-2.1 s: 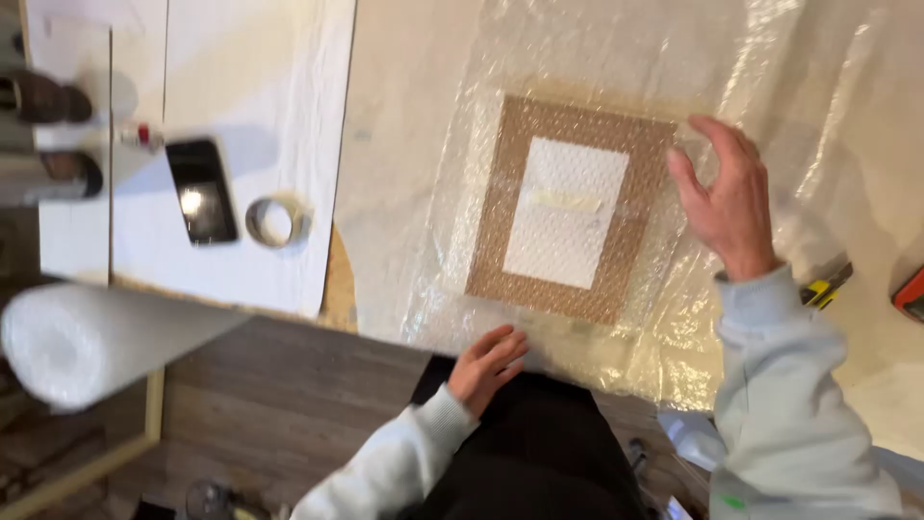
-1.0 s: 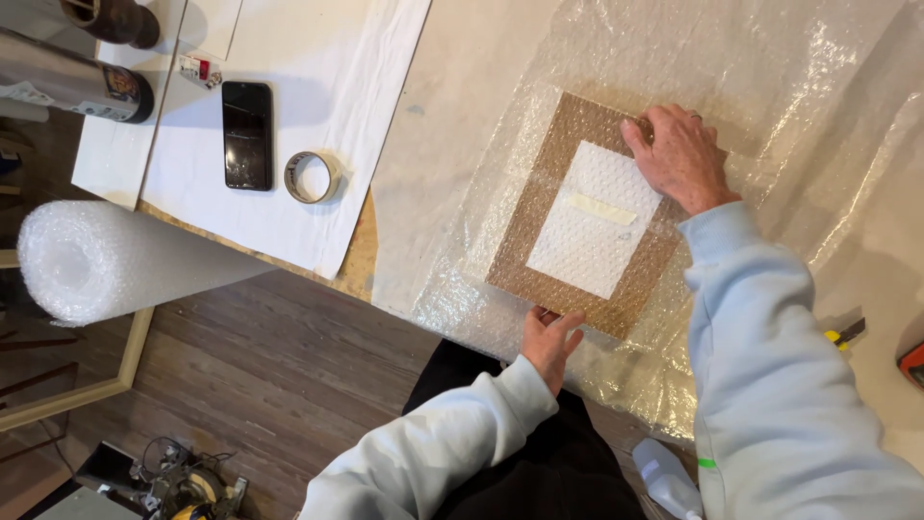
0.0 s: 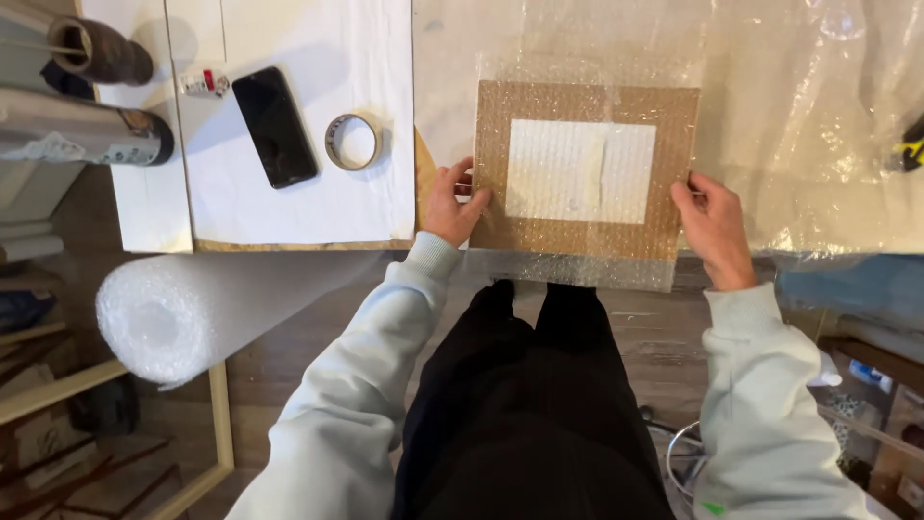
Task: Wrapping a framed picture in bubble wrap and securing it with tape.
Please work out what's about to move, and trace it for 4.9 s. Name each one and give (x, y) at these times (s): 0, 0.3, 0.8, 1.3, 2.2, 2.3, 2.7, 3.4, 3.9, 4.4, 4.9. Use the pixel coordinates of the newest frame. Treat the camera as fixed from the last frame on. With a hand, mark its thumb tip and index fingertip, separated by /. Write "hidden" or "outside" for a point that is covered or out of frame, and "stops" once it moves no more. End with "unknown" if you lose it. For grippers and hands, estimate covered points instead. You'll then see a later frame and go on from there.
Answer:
bubble-wrapped framed picture: (580, 170) (577, 165) (583, 153) (566, 166) (588, 192) (586, 188) stops
left hand: (486, 189)/(471, 156) (487, 186)/(472, 154) (481, 243)/(447, 229) (483, 175)/(459, 148) (501, 206)/(477, 177) (502, 206)/(478, 177) (500, 282)/(479, 263) (532, 263)/(525, 258) (520, 267)/(508, 263) (501, 264)/(491, 274) (502, 263)/(491, 268)
right hand: (675, 182)/(672, 178) (669, 179)/(673, 178) (683, 274)/(685, 260) (652, 201)/(661, 180) (667, 222)/(682, 190) (665, 223)/(680, 189) (603, 318)/(607, 309) (569, 273)/(567, 270) (556, 268)/(558, 265) stops

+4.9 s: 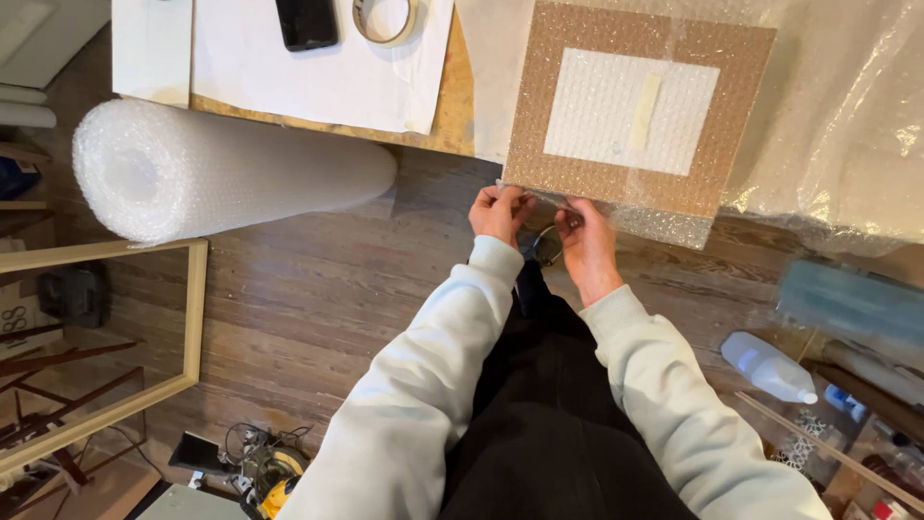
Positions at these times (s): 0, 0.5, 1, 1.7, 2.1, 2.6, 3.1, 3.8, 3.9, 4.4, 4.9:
bubble-wrapped framed picture: (631, 111) (635, 112) (629, 116) (633, 119) (635, 119) (641, 105) (646, 106) (650, 100) stops
left hand: (517, 189)/(505, 192) (506, 209)/(501, 183) (496, 203)/(518, 191) (505, 208)/(532, 204) (508, 195)/(546, 202) (538, 165)/(561, 196) (546, 175)/(552, 163) (557, 179)/(560, 166) (565, 183)/(567, 179) (565, 179)/(567, 163) (562, 179)/(564, 164)
right hand: (576, 199)/(575, 198) (577, 202)/(576, 200) (571, 209)/(569, 210) (574, 207)/(582, 205) (577, 217)/(579, 203) (560, 207)/(562, 192) (666, 211)/(659, 206) (661, 196)/(656, 193) (655, 194)/(652, 196) (669, 201)/(672, 209) (667, 196)/(684, 205)

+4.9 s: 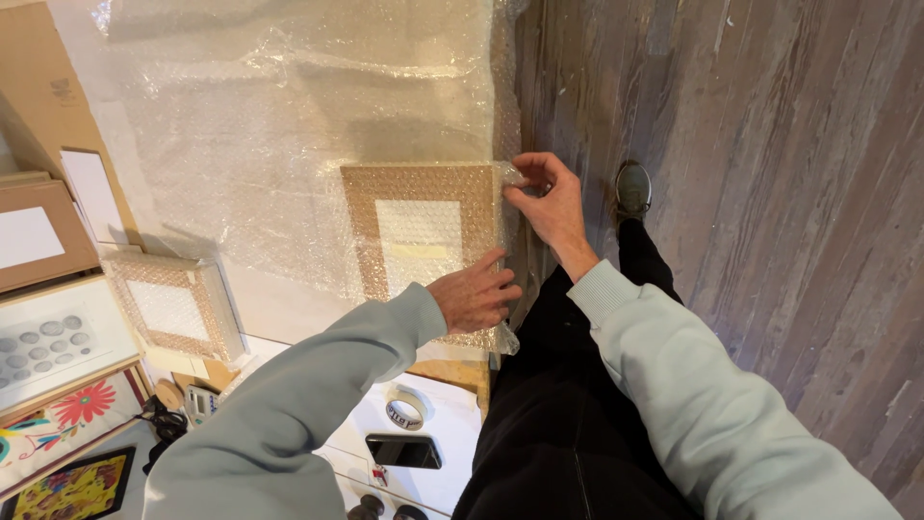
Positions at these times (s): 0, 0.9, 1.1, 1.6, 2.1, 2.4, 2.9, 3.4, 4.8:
left hand: (496, 312)/(483, 311) (496, 314)/(484, 312) (495, 314)/(484, 312) (488, 318)/(487, 313) (486, 315)/(508, 304) (496, 308)/(507, 280) (506, 221)/(503, 218) (503, 162)/(515, 149) (508, 211)/(494, 206)
right hand: (507, 191)/(515, 167) (508, 174)/(502, 161) (511, 172)/(503, 162) (549, 194)/(529, 193) (511, 232)/(517, 212) (526, 224)/(534, 207) (503, 246)/(505, 235) (499, 231)/(505, 225) (531, 249)/(510, 215)

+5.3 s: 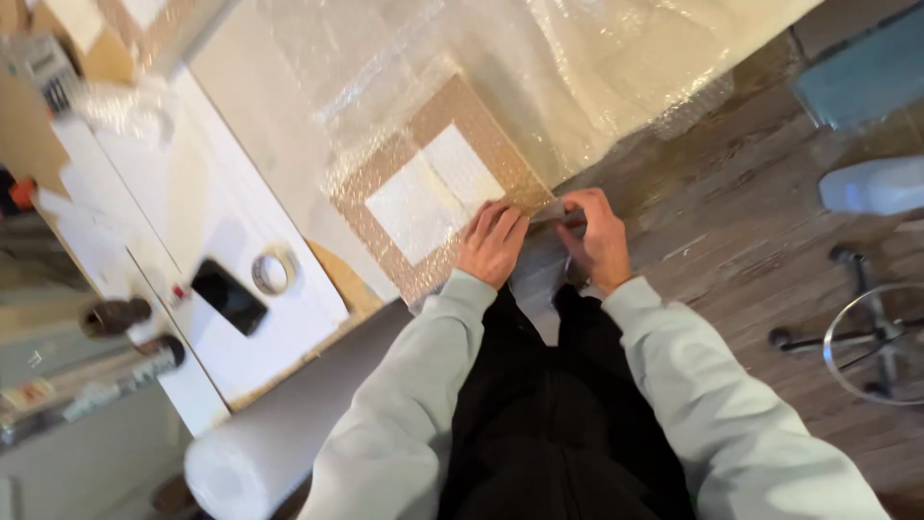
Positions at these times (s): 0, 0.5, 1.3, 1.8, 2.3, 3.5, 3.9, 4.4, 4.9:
bubble-wrapped framed picture: (435, 194) (440, 195) (444, 194) (456, 187) (441, 185) stops
roll of masking tape: (274, 270) (274, 270) (274, 270) (274, 270) (269, 271) (215, 322) (229, 294) (241, 268) (273, 257)
strip of masking tape: hidden hidden hidden hidden hidden (251, 304) (248, 308) (301, 307) (490, 316)
left hand: (519, 232)/(525, 216) (523, 242)/(526, 223) (533, 230)/(531, 219) (481, 274)/(468, 256) (292, 281)/(281, 269) (234, 327)/(243, 313) (243, 317)/(253, 310) (270, 263)/(265, 250) (461, 312)/(456, 276)
right hand: (558, 221)/(573, 203) (557, 218)/(553, 210) (562, 209)/(559, 199) (560, 211)/(563, 198) (374, 250)/(364, 228) (243, 315)/(231, 248) (251, 311)/(247, 302) (304, 322)/(300, 308) (476, 312)/(486, 284)

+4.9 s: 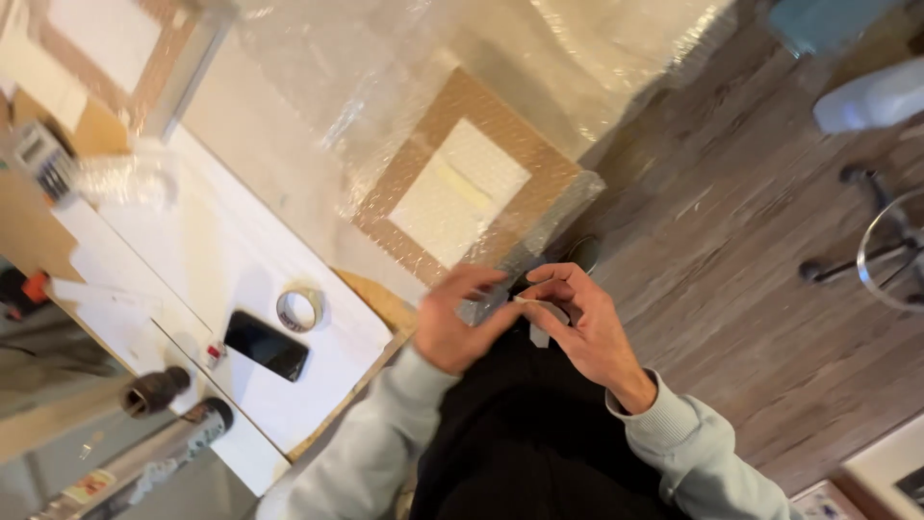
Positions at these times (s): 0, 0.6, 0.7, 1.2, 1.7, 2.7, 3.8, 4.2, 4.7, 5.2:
strip of masking tape: (543, 308) (633, 262) (629, 257) (635, 189) (621, 176) (626, 166) (577, 188) (576, 197) (581, 195) (607, 204)
left hand: (515, 309)/(500, 276) (635, 263)/(641, 239) (634, 259)/(642, 237) (543, 201)/(566, 194) (531, 202)/(553, 189) (566, 196)/(578, 171) (558, 188)/(578, 169) (560, 187)/(578, 167) (576, 182)/(582, 165) (572, 182)/(579, 169)
right hand: (528, 307)/(532, 276) (633, 273)/(630, 254) (627, 275)/(621, 264) (596, 204)/(633, 188) (574, 189)/(622, 179) (567, 180)/(627, 167) (581, 201)/(579, 179) (585, 196)/(580, 192) (591, 204)/(590, 198) (618, 195)/(610, 202)

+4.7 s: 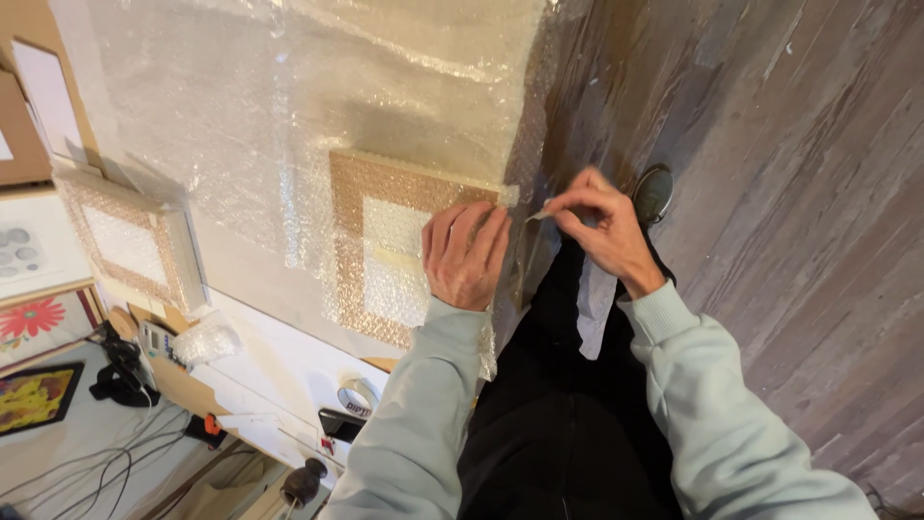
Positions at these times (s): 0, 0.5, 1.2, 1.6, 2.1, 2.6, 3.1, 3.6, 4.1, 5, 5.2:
bubble-wrapped framed picture: (407, 259) (409, 261) (408, 262) (411, 263) (411, 271) (423, 269) (427, 270) (422, 269) (421, 271) (409, 272) (405, 271)
strip of masking tape: (540, 214) (578, 207) (568, 213) (534, 203) (547, 222) (552, 239) (538, 243) (536, 242) (535, 239) (530, 246) (526, 243)
left hand: (508, 222)/(500, 206) (505, 222)/(502, 208) (504, 223)/(502, 206) (498, 213)/(489, 172) (506, 238)/(505, 197) (521, 247)/(522, 208) (522, 250)/(534, 209) (521, 252)/(536, 208) (520, 251)/(540, 210) (517, 246)/(528, 217) (518, 241)/(523, 220)
right hand: (556, 219)/(552, 213) (586, 192)/(583, 201) (568, 225)/(583, 168) (534, 230)/(550, 198) (537, 242)/(554, 205) (547, 264)/(571, 212) (544, 262)/(551, 224) (543, 263)/(542, 224) (547, 259)/(550, 230) (538, 255)/(569, 263) (538, 253)/(566, 261)

